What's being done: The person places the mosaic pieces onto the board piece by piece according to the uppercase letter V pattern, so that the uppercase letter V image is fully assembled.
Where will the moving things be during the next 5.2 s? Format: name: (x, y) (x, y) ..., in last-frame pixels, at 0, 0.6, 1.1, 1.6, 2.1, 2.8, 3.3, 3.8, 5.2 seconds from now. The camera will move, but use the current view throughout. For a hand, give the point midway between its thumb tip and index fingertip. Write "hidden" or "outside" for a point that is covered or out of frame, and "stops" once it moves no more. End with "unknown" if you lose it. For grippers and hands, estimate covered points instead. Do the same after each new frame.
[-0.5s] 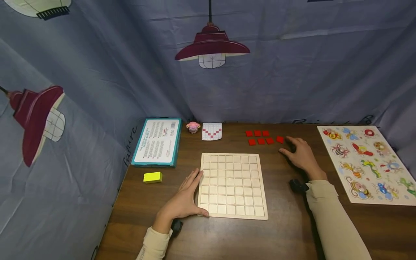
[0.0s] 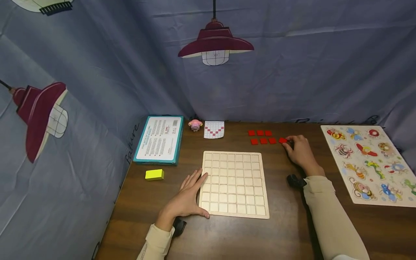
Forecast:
red square mosaic tile: (283, 141) (258, 170) (233, 196) stops
right hand: (291, 142) (265, 173) (240, 199) (239, 201) (238, 200) (250, 186) (278, 151) (278, 141) (278, 148)

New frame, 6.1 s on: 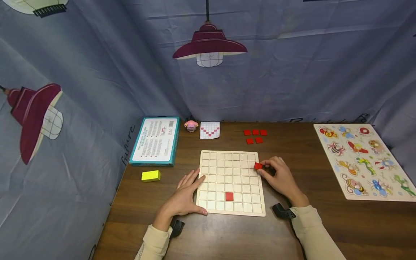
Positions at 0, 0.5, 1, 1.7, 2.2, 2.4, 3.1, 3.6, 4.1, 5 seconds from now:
red square mosaic tile: (258, 166) (234, 181) (222, 185) stops
red square mosaic tile: (259, 140) (259, 140) (259, 140) (259, 140) (259, 140) (259, 140) (259, 140) (259, 140) (260, 143) (260, 154)
right hand: (264, 169) (241, 183) (227, 187) (225, 188) (226, 189) (229, 186) (268, 151) (264, 142) (266, 144) (266, 155)

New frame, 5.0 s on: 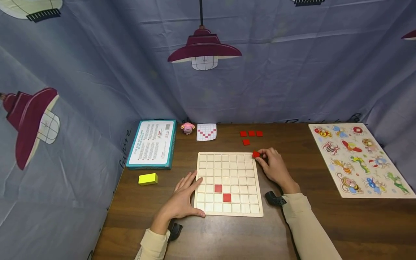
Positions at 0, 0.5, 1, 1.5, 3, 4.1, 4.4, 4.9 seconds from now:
red square mosaic tile: (256, 155) (249, 161) (236, 167) (213, 177) (210, 179) stops
right hand: (262, 156) (255, 164) (242, 169) (218, 179) (215, 181) (255, 145) (253, 144) (252, 142)

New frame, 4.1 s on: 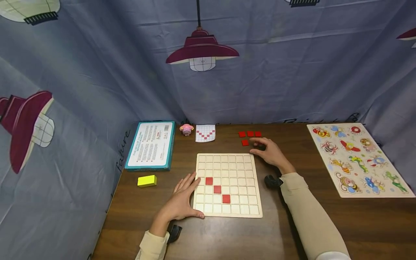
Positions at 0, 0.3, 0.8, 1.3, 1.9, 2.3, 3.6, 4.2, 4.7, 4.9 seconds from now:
red square mosaic tile: (245, 143) (245, 143) (245, 143) (245, 143) (244, 143) (245, 143) (242, 156) (220, 165) (206, 172) (204, 172)
right hand: (254, 145) (252, 144) (251, 143) (251, 144) (250, 144) (250, 144) (248, 159) (226, 167) (211, 174) (209, 173)

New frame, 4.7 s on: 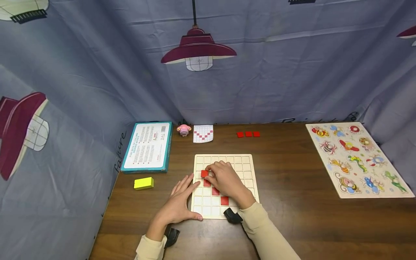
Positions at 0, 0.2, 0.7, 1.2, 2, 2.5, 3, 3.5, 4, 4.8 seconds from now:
right hand: (209, 175) (207, 175) (204, 175) (204, 175) (260, 151) (267, 146) (264, 138) (262, 134) (262, 134) (263, 139)

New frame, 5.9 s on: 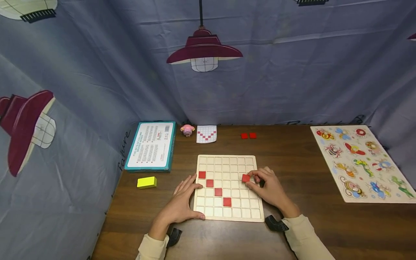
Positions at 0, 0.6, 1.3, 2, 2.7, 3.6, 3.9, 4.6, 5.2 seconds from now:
red square mosaic tile: (246, 178) (235, 191) stops
right hand: (252, 181) (240, 194) (242, 196) (253, 187) (269, 159) (261, 139) (258, 136) (258, 135) (260, 138)

